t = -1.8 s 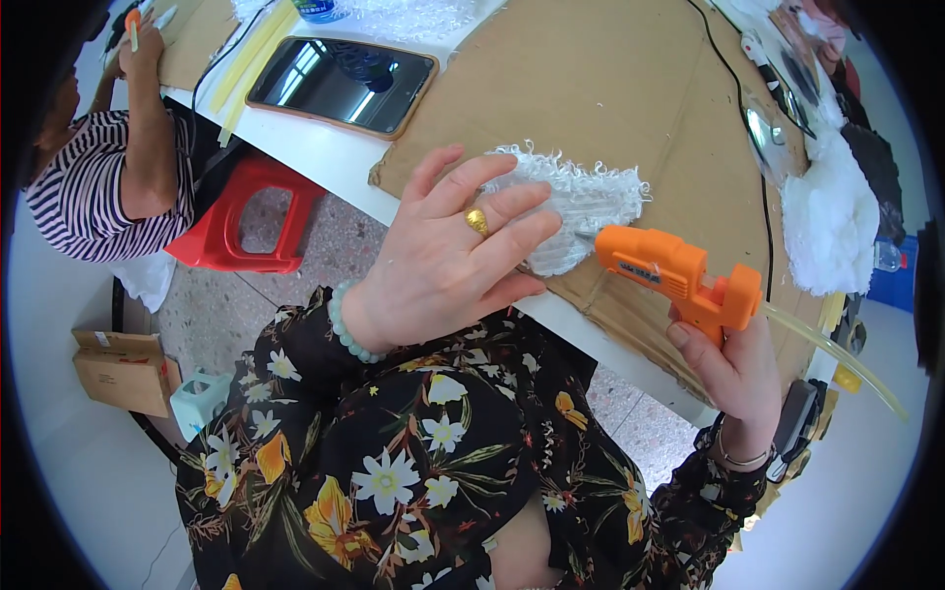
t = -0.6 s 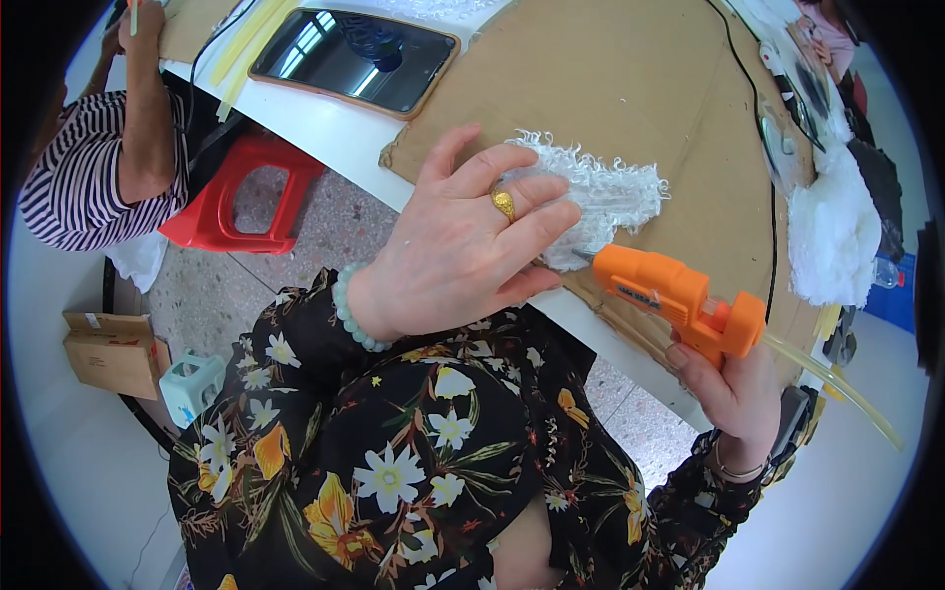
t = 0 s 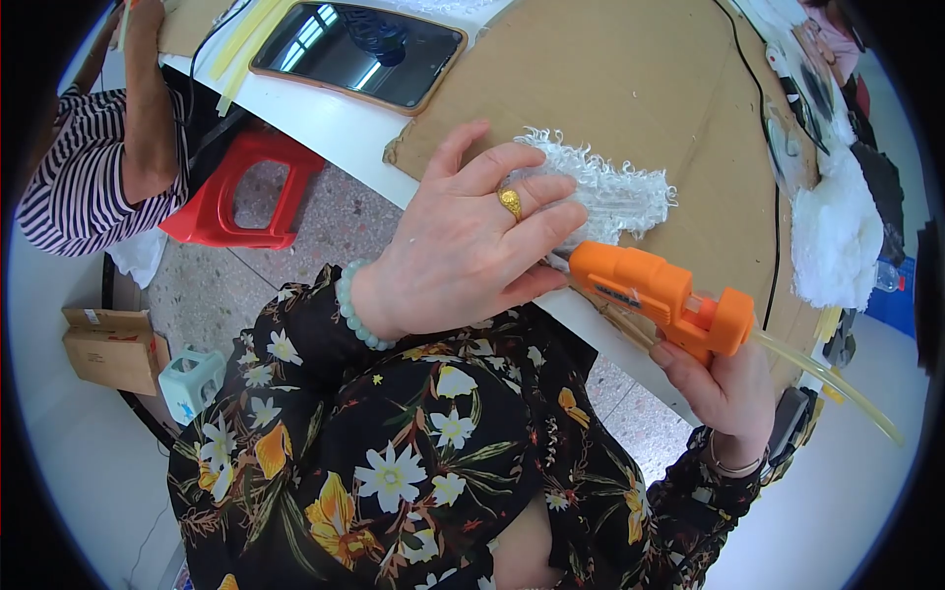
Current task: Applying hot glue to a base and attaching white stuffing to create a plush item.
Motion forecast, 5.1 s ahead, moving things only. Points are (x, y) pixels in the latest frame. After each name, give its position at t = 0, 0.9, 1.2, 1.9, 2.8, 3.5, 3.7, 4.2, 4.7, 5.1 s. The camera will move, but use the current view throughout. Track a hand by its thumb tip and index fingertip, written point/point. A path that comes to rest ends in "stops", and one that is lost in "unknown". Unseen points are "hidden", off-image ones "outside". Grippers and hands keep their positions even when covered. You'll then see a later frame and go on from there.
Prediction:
orange hot glue gun: (663, 296) (685, 302) (698, 286) (704, 273) (754, 321) (750, 307) (749, 309) stops
left hand: (548, 275)/(572, 217) (542, 273)/(557, 226) (543, 274)/(556, 227) (553, 272)/(566, 228) (565, 232)/(575, 227) (567, 185)/(574, 168) (588, 195)/(589, 169) (552, 164)/(561, 155) (565, 137)/(566, 100) (559, 137)/(568, 99)
right hand: (655, 355)/(671, 307) (674, 360)/(691, 320) (694, 339)/(701, 308) (697, 326)/(702, 304) (743, 368)/(731, 328) (740, 355)/(723, 316) (737, 359)/(723, 318) (725, 366)/(721, 317) (730, 365)/(724, 313) (732, 366)/(720, 318)

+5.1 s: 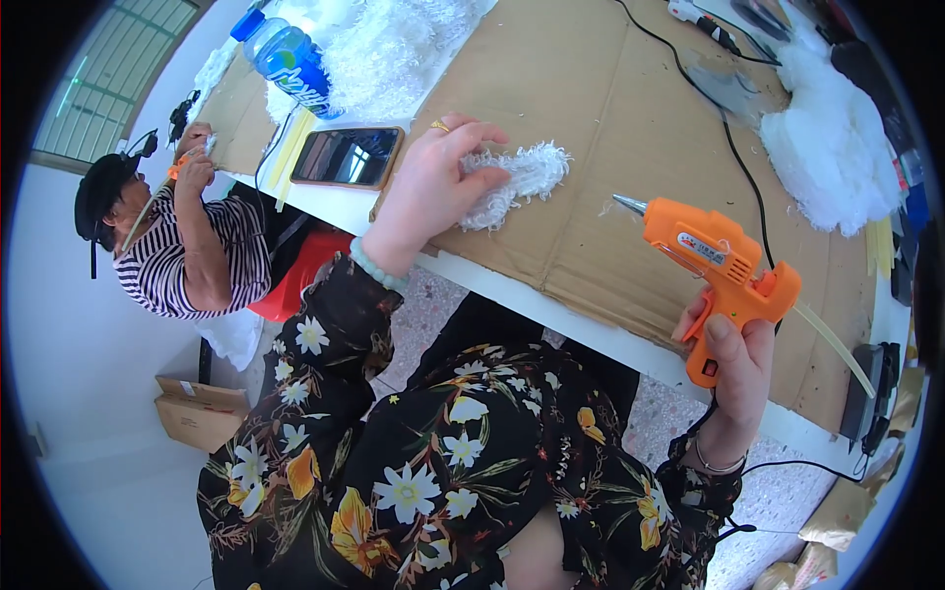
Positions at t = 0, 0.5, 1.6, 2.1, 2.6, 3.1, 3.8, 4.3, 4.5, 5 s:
white fuzzy fabric piece: (501, 180) (501, 180) (501, 180) (501, 180) (501, 180) (489, 164) (509, 167) (500, 173) (500, 173) (498, 185)
left hand: (501, 176)/(496, 144) (514, 314)/(507, 256) (498, 278)/(478, 223) (439, 178)/(432, 137) (467, 216)/(455, 154) (471, 216)/(459, 163) (490, 205)/(483, 154) (506, 211)/(514, 137) (513, 209)/(527, 140) (521, 166)/(510, 108)
right hand: (718, 319)/(705, 280) (718, 315)/(708, 283) (727, 320)/(714, 293) (725, 312)/(711, 288) (718, 312)/(708, 284) (722, 308)/(709, 285) (716, 308)/(707, 275) (707, 308)/(698, 274) (704, 308)/(696, 272) (698, 298)/(688, 268)

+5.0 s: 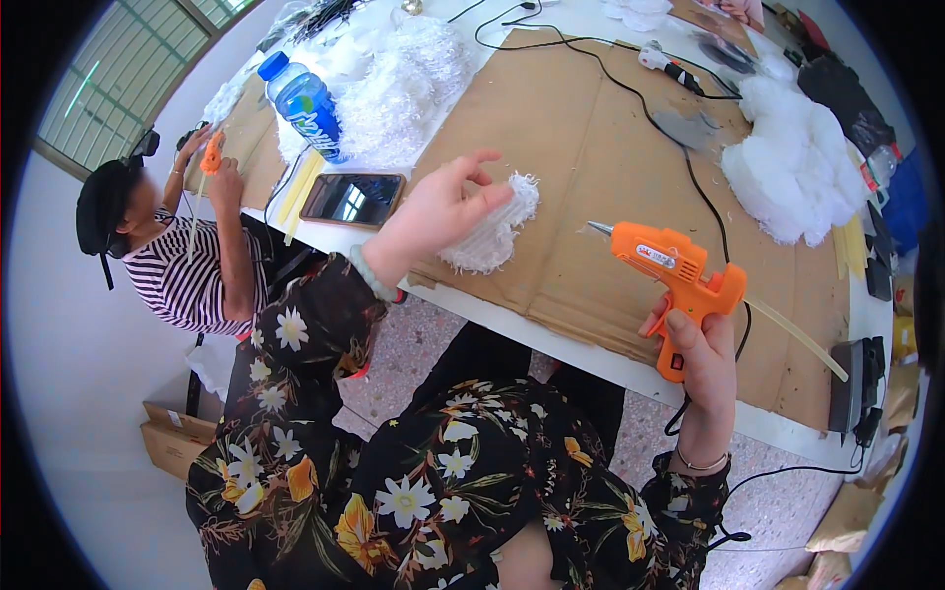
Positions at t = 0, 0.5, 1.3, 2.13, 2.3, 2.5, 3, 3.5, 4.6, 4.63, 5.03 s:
orange hot glue gun: (676, 271) (674, 269) (685, 278) (682, 283) (695, 275) (733, 260) (870, 257) (832, 242) (828, 231) (827, 233) (828, 248)
white fuzzy fabric piece: (489, 226) (489, 223) (458, 138) hidden hidden hidden hidden hidden hidden hidden hidden
left hand: (509, 211)/(499, 159) (509, 200)/(516, 181) (474, 79)/(480, 71) outside (458, 1)/(453, 6) (599, 88)/(599, 96) (651, 150)/(655, 164) (661, 207)/(673, 197) (610, 202)/(637, 189) (610, 203)/(637, 189) (647, 224)/(652, 239)
right hand: (671, 315)/(662, 292) (671, 315)/(661, 293) (679, 319)/(670, 304) (680, 323)/(671, 304) (691, 313)/(681, 292) (738, 300)/(720, 279) (870, 286)/(853, 264) (828, 259)/(815, 245) (824, 244)/(813, 227) (823, 245)/(813, 227) (825, 258)/(807, 239)

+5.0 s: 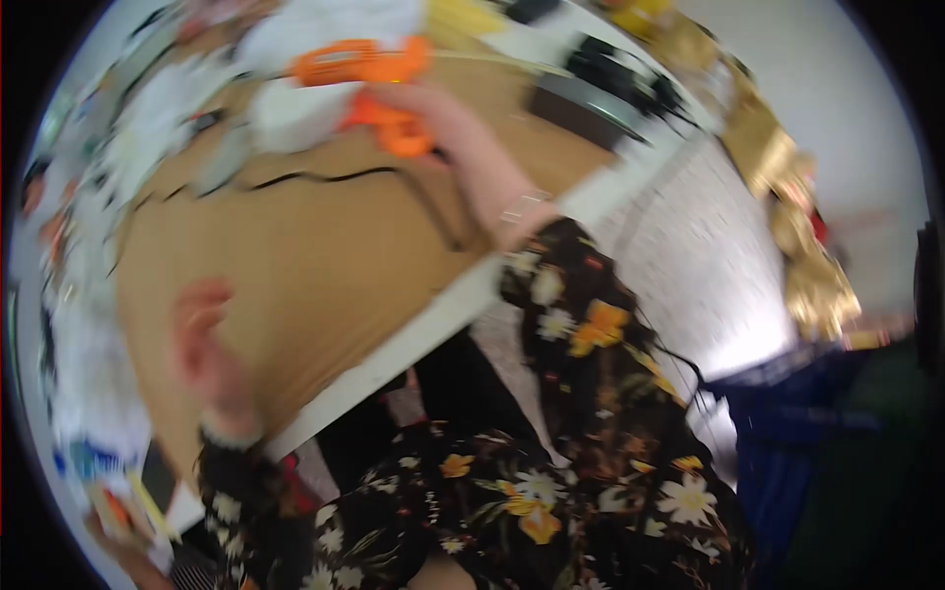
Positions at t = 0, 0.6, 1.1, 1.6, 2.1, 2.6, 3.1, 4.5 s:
orange hot glue gun: (372, 74) (340, 91) (328, 101) (338, 89) (374, 53) (358, 68) (373, 73) (348, 91)
left hand: (201, 324)/(221, 318) (220, 168)/(223, 156) (244, 152)/(244, 149) (230, 168)/(239, 169) (202, 282)/(205, 275) (213, 446)/(218, 460) (233, 485)/(229, 481) (223, 525)/(235, 522)
right hand: (372, 87)/(352, 97) (373, 112)/(337, 100) (360, 123)/(327, 117) (366, 111)/(338, 103) (402, 71)/(368, 79) (389, 81)/(357, 91) (404, 85)/(371, 94) (378, 103)/(353, 113)

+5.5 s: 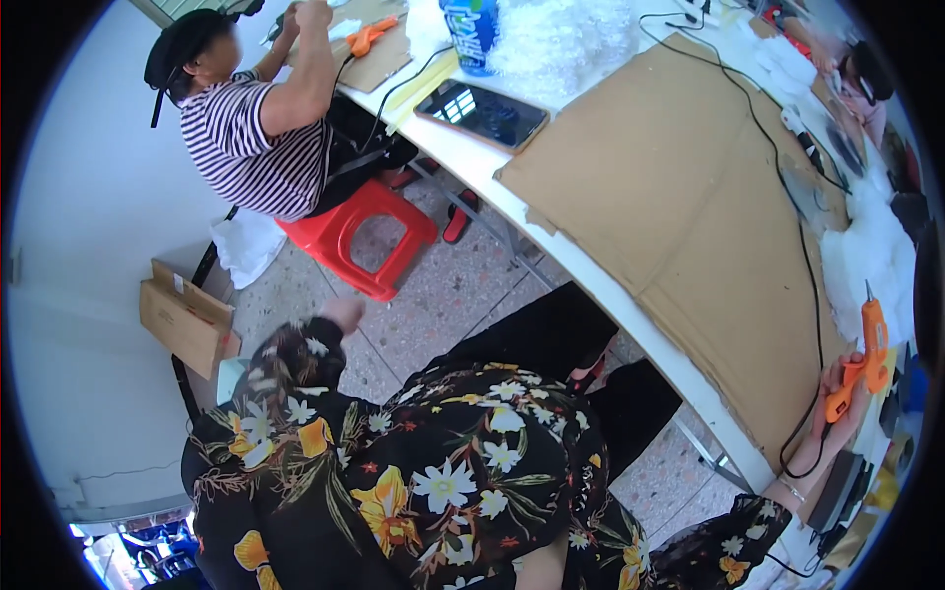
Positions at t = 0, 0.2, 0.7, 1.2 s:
left hand: (353, 318)/(355, 317) (347, 336)/(343, 333) (521, 139)/(540, 201) (590, 189)/(601, 208)

